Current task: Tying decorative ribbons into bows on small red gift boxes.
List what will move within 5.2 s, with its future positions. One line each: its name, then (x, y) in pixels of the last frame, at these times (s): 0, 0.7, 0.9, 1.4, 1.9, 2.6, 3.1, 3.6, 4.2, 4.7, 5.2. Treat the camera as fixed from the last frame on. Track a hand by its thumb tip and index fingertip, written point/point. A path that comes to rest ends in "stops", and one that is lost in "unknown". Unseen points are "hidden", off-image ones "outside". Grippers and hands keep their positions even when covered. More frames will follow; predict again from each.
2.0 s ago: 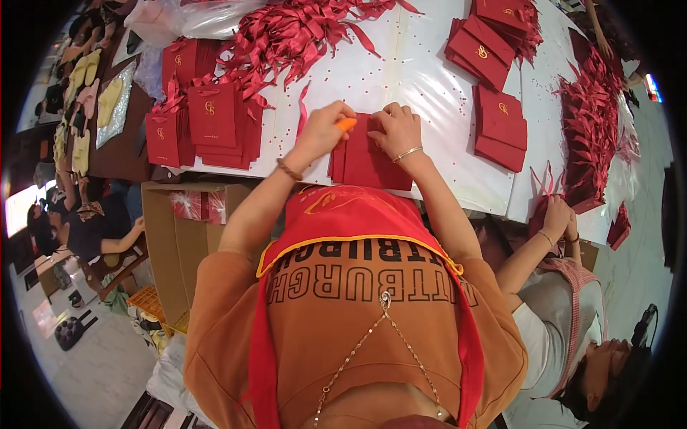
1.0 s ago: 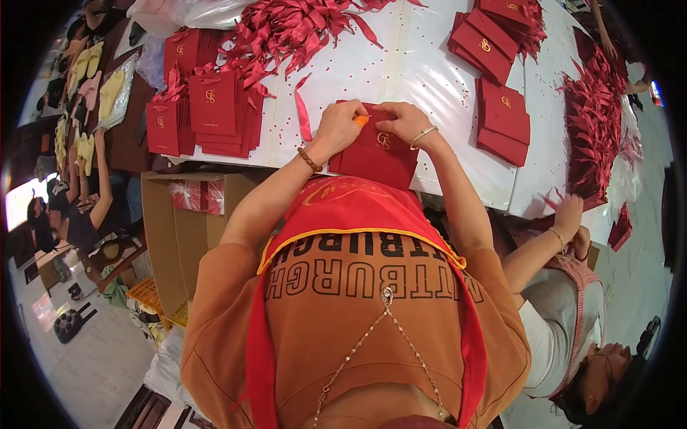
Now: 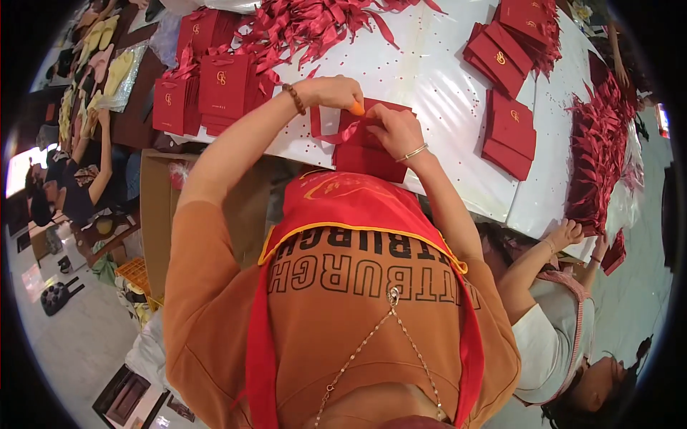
red gift bag with gold logo: (370, 146) (372, 144) (372, 142) (363, 140) (365, 146) (364, 148) (362, 150) (361, 151) (355, 150) (352, 152) (346, 141)
red gift bag with gold logo: hidden hidden hidden (388, 107) (388, 107) (388, 107) (388, 107) (388, 107) (388, 107) (388, 107) (355, 110)
red satin ribbon: (327, 135) (334, 122) (333, 122) (316, 131) (320, 123) (330, 121) (328, 131) (321, 124) hidden hidden (383, 58)
red satin ribbon: hidden hidden hidden (345, 109) hidden hidden (375, 123) (377, 123) (351, 138) (350, 138) (384, 106)
left hand: (359, 108)/(357, 107) (325, 61)/(319, 60) (311, 72)/(306, 69) (354, 96)/(359, 95) (374, 120)/(375, 117) (375, 120)/(381, 108) (377, 128)/(381, 121) (379, 124)/(375, 115) (374, 90)/(371, 93) (383, 86)/(383, 86) (363, 97)/(368, 93)
right hand: (371, 128)/(373, 117) (372, 122)/(374, 111) (373, 121)/(374, 109) (382, 122)/(385, 109) (385, 127)/(392, 114) (389, 126)/(392, 116) (389, 133)/(388, 123) (388, 133)/(387, 123) (382, 132)/(382, 125) (376, 135)/(378, 120) (388, 127)/(397, 113)

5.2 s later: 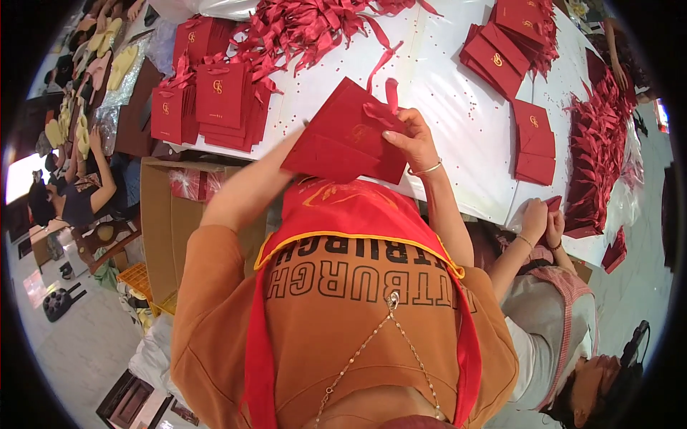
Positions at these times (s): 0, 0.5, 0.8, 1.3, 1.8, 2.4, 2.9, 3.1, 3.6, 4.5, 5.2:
red gift bag with gold logo: (352, 118) (370, 141) (370, 141) (370, 141) (370, 142) (370, 146) stops
red satin ribbon: (379, 66) (363, 90) stops
red satin ribbon: (381, 113) (401, 109) stops
red satin ribbon: hidden hidden hidden (310, 71) (316, 90) (309, 97) (307, 98) (307, 98) (312, 120) (330, 134) (348, 127)
left hand: (360, 104)/(366, 99) (331, 68)/(321, 65) (315, 67)/(309, 62) (301, 111)/(318, 84) (282, 65)/(294, 47) (353, 113)/(353, 110) (353, 112)/(353, 109) (354, 112)/(355, 111) (354, 119)/(356, 110) (358, 105)/(362, 108) (334, 68)/(330, 68)
right hand: (386, 134)/(394, 119) (425, 108)/(420, 107) (408, 115)/(410, 111) (363, 121)/(358, 111) (375, 115)/(373, 104) (367, 122)/(368, 106) (364, 122)/(364, 106) (365, 122)/(365, 107) (361, 126)/(360, 110) (368, 125)/(367, 119) (365, 126)/(369, 117)

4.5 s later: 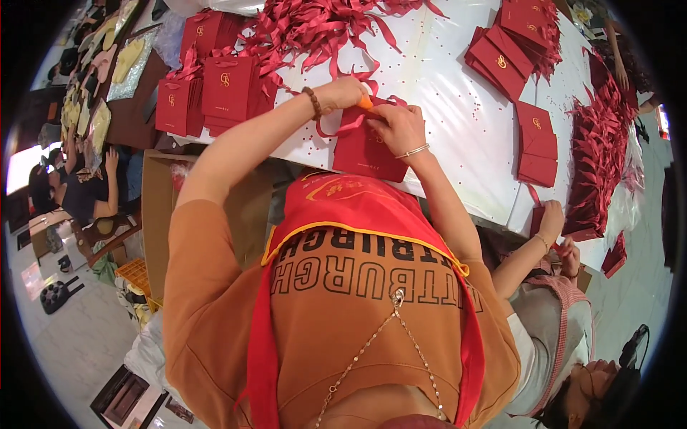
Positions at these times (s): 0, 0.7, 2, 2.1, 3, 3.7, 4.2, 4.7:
red satin ribbon: (335, 131) (353, 125) hidden hidden hidden hidden hidden hidden
red satin ribbon: hidden (352, 75) hidden hidden (337, 131) (364, 139) (366, 133) (357, 128)
left hand: (363, 103)/(367, 106) (340, 65)/(336, 66) (388, 127)/(390, 123) (388, 127)/(389, 122) (389, 132)/(389, 126) (383, 117)/(379, 112) (383, 121)/(377, 121) (351, 87)/(336, 92)
right hand: (373, 122)/(372, 116) (370, 123)/(374, 115) (394, 131)/(401, 118) (394, 131)/(401, 119) (394, 133)/(399, 124) (391, 138)/(389, 125) (390, 139)/(389, 127) (392, 140)/(394, 129)

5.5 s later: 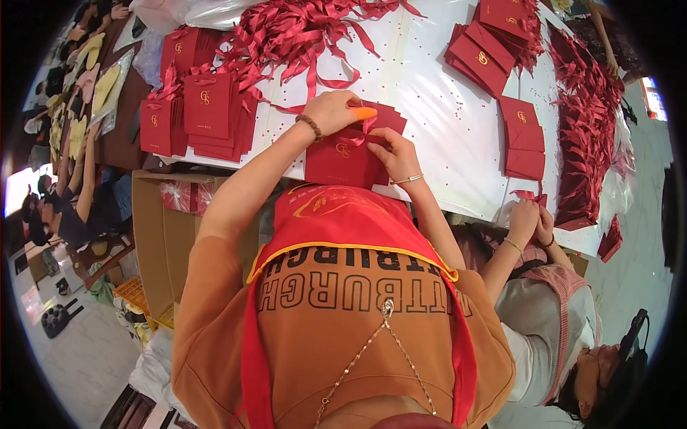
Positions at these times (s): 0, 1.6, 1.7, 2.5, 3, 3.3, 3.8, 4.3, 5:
red gift bag with gold logo: (342, 153) (206, 104) (209, 102) (204, 104) stops
red gift bag with gold logo: hidden (361, 138) (361, 138) (361, 138) (361, 138) (361, 138) (361, 138) (361, 138) (352, 149)
red satin ribbon: (354, 138) (165, 90) (167, 87) hidden hidden hidden hidden hidden hidden
red satin ribbon: hidden hidden hidden (314, 65) (314, 65) (326, 87) (320, 148) (305, 137) (300, 112)
left hand: (362, 112)/(359, 104) (192, 82)/(184, 70) (196, 83)/(188, 72) (316, 90)/(322, 69) (304, 112)/(316, 87) (319, 145)/(334, 136) (316, 111)/(317, 103) (310, 88)/(317, 79) (334, 123)/(338, 116)
right hand: (372, 147)/(373, 134) (293, 132)/(296, 110) (295, 132)/(297, 114) (375, 134)/(377, 127) (337, 115)/(334, 107) (334, 104)/(323, 108) (340, 99)/(330, 97) (344, 118)/(351, 105) (352, 130)/(360, 118)

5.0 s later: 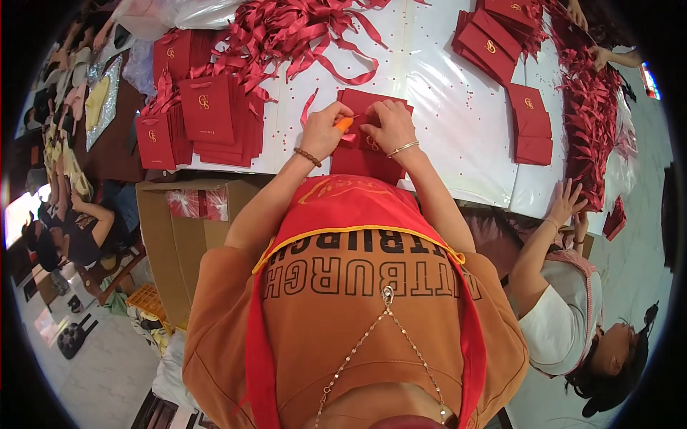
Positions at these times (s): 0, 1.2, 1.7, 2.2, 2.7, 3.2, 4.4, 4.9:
red gift bag with gold logo: (368, 147) (370, 151) (370, 150) (369, 153) (368, 156) (363, 156) (362, 148) (353, 148)
red satin ribbon: (308, 109) (289, 142) (290, 143) (288, 144) (289, 143) (304, 166) (327, 132) hidden
left hand: (346, 120)/(349, 112) (351, 126)/(353, 121) (353, 126)/(355, 125) (355, 126)/(355, 122) (357, 124)/(358, 116) (352, 121)/(346, 120) (293, 110)/(290, 103) (342, 110)/(341, 107)
right hand: (365, 126)/(371, 113) (365, 124)/(365, 113) (366, 124)/(364, 113) (365, 124)/(362, 114) (367, 128)/(365, 117) (364, 137)/(366, 130) (362, 120)/(365, 109) (376, 135)/(380, 118)

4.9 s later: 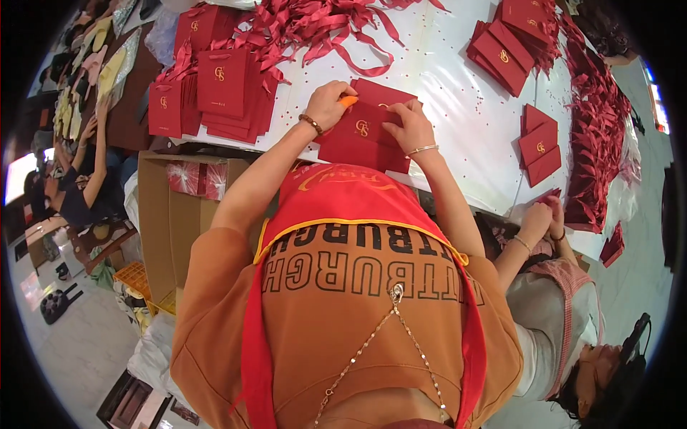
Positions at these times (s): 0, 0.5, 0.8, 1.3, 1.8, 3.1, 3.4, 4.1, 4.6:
red gift bag with gold logo: (383, 105) (383, 105) (383, 105) (383, 105) (383, 105) (383, 105) (382, 109) (384, 132) (393, 131)
red satin ribbon: hidden hidden hidden (328, 125) (371, 134) (363, 128) (391, 121) hidden hidden
red satin ribbon: (372, 71) (372, 71) (372, 71) (372, 71) (372, 71) (372, 71) (372, 71) (372, 71) (336, 86)
left hand: (353, 99)/(353, 97) (375, 116)/(373, 112) (377, 119)/(375, 115) (380, 118)/(378, 114) (384, 122)/(380, 117) (381, 63)/(380, 64) (359, 42)/(363, 41) (354, 77)/(356, 69) (312, 118)/(310, 113)
right hand: (384, 127)/(389, 111) (383, 125)/(389, 111) (384, 125)/(391, 113) (388, 125)/(390, 114) (388, 129)/(391, 118) (379, 137)/(382, 126) (398, 135)/(406, 127) (415, 120)/(433, 97) (420, 112)/(420, 106)

